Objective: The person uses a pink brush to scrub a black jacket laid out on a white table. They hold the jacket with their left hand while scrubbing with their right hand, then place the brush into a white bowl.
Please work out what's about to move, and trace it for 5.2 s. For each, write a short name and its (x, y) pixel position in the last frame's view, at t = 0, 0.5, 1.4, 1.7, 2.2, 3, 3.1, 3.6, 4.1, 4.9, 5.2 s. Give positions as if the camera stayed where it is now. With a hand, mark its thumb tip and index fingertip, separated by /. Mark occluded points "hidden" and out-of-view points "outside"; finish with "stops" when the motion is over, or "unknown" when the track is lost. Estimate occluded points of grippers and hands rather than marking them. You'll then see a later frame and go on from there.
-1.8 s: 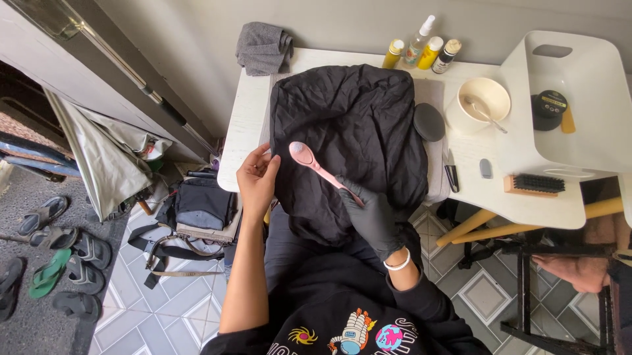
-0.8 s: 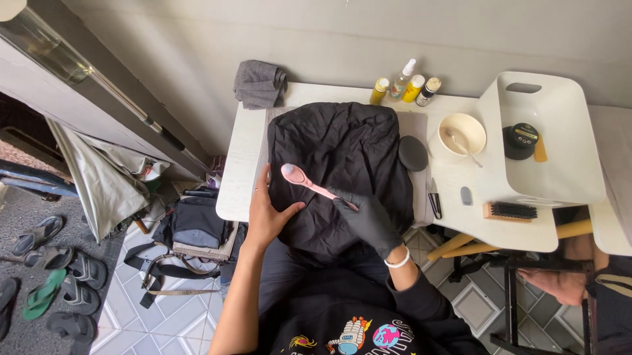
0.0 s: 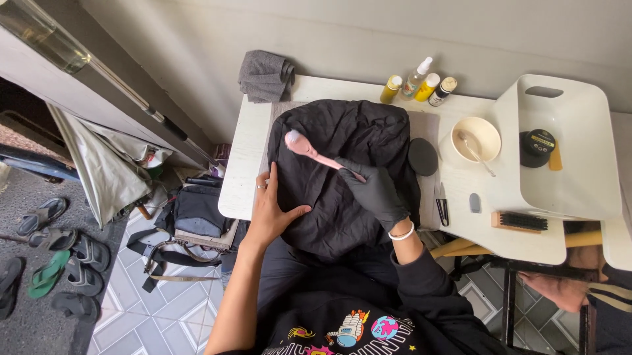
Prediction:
pink long-handled brush: (320, 158) (310, 150) (320, 186) (332, 189) (322, 195) (375, 179) (386, 181) (359, 158) (390, 157) (401, 181) (374, 188)
left hand: (310, 209)/(271, 160) (309, 209)/(268, 161) (310, 211)/(265, 163) (310, 208)/(265, 161) (310, 208)/(264, 160) (346, 163)/(341, 132) (346, 160)/(329, 122) (350, 172)/(328, 124) (347, 168)/(327, 127) (356, 184)/(340, 145) (362, 184)/(345, 147)
right hand: (335, 169)/(334, 156) (327, 160)/(325, 147) (337, 199)/(344, 186) (341, 206)/(353, 194) (343, 207)/(352, 195) (386, 198)/(394, 189) (398, 205)/(403, 196) (371, 183)/(372, 170) (400, 185)/(406, 174) (415, 204)/(420, 193) (387, 210)/(392, 201)

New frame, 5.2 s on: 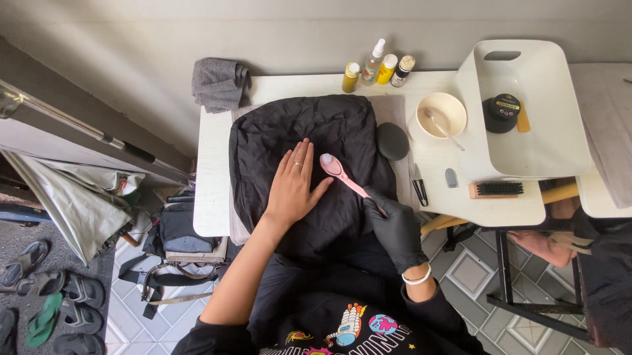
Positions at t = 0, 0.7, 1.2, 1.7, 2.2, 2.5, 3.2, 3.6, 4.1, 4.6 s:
pink long-handled brush: (348, 181) (369, 181) (373, 176) (347, 168) (340, 154) (342, 147) (315, 147) (307, 144) (291, 149) (329, 164)
left hand: (335, 180)/(312, 145) (331, 206)/(309, 168) (334, 212)/(308, 168) (333, 215)/(309, 172) (332, 214)/(311, 176) (331, 214)/(310, 178) (331, 218)/(313, 182) (328, 219)/(315, 186) (251, 195)/(244, 190) (226, 199)/(232, 192)
right hand: (364, 202)/(368, 191) (382, 204)/(387, 193) (388, 202)/(393, 190) (363, 187)/(367, 176) (359, 178)/(361, 163) (360, 171)/(363, 159) (334, 166)/(335, 152) (327, 161)/(326, 148) (313, 163)/(313, 150) (359, 191)/(348, 181)

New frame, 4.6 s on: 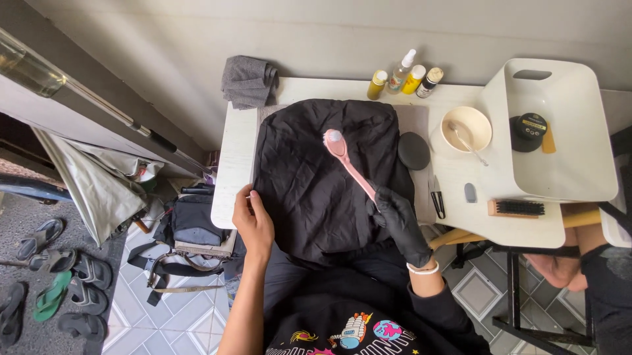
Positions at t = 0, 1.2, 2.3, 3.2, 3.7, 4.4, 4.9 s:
pink long-handled brush: (351, 169) (351, 190) (367, 180) (381, 173) (356, 193) (381, 187) (378, 187)
left hand: (248, 193)/(254, 187) (286, 179)/(268, 166) (276, 182)/(264, 164) (273, 185)/(267, 165) stops
right hand: (378, 197)/(368, 186) (372, 208)/(376, 207) (391, 200)/(394, 197) (398, 197)/(402, 183) (381, 204)/(395, 192) (392, 204)/(397, 198) (391, 212)/(393, 201)

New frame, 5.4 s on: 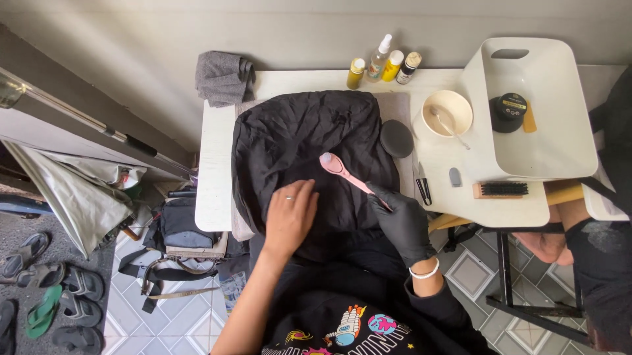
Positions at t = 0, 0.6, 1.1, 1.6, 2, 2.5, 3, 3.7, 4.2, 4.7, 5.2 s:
pink long-handled brush: (350, 177) (371, 162) (344, 188) (362, 178) (376, 175) (346, 202) (359, 193) (356, 197) (372, 184) (341, 208) (368, 191)
left hand: (316, 194)/(314, 180) (326, 205)/(313, 180) (328, 207)/(315, 182) (331, 207)/(315, 182) (333, 212)/(312, 178) (332, 214)/(304, 172) stops
right hand: (366, 193)/(369, 182) (385, 186)/(390, 173) (360, 201)/(367, 189) (382, 191)/(383, 193) (387, 203)/(394, 188) (370, 221)/(366, 206) (379, 213)/(379, 197) (382, 219)/(377, 201) (391, 209)/(392, 192) (364, 227)/(362, 210) (388, 212)/(389, 198)

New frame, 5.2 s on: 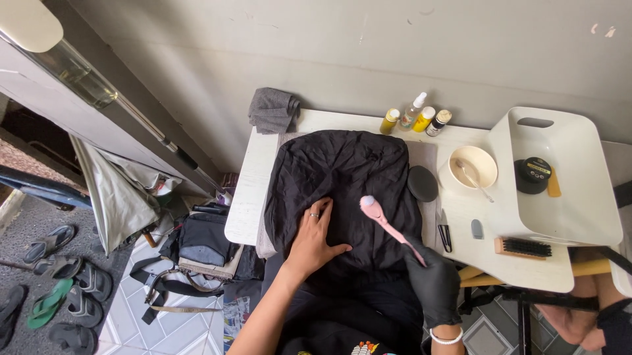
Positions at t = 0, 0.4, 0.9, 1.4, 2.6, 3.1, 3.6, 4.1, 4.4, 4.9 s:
pink long-handled brush: (388, 227) (391, 225) (390, 223) (352, 237) (359, 230) (371, 223) (378, 218) (352, 231) (356, 230) (374, 223)
right hand: (406, 251)/(408, 237) (407, 247)/(413, 239) (405, 250)/(409, 226) (373, 265)/(366, 248) (377, 256)/(373, 264) (388, 249)/(385, 246) (394, 247)/(393, 242) (370, 258)/(363, 243) (374, 256)/(369, 241) (390, 250)/(388, 233)

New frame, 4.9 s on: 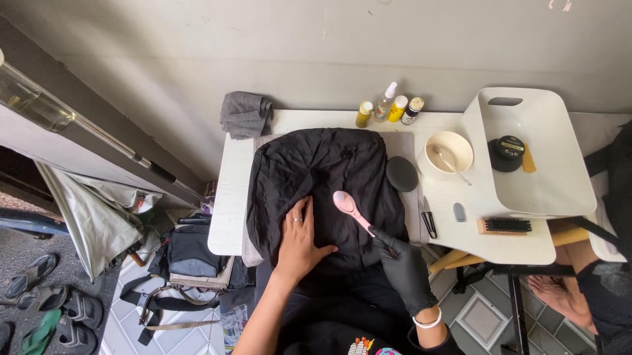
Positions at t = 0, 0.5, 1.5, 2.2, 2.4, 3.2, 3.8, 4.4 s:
pink long-handled brush: (359, 219) (369, 216) (372, 228) (370, 225) (368, 221) (402, 222) (521, 188) (520, 185)
left hand: (336, 249)/(310, 198) (336, 250)/(310, 199) (307, 229)/(297, 199) (307, 222)/(310, 200) (346, 230)/(328, 195) (347, 225)/(326, 191) stops
right hand: (377, 245)/(374, 228) (387, 242)/(383, 226) (390, 256)/(389, 240) (385, 254)/(384, 237) (386, 246)/(382, 231) (418, 251)/(417, 235) (534, 217)/(536, 200) (535, 254)/(545, 238)

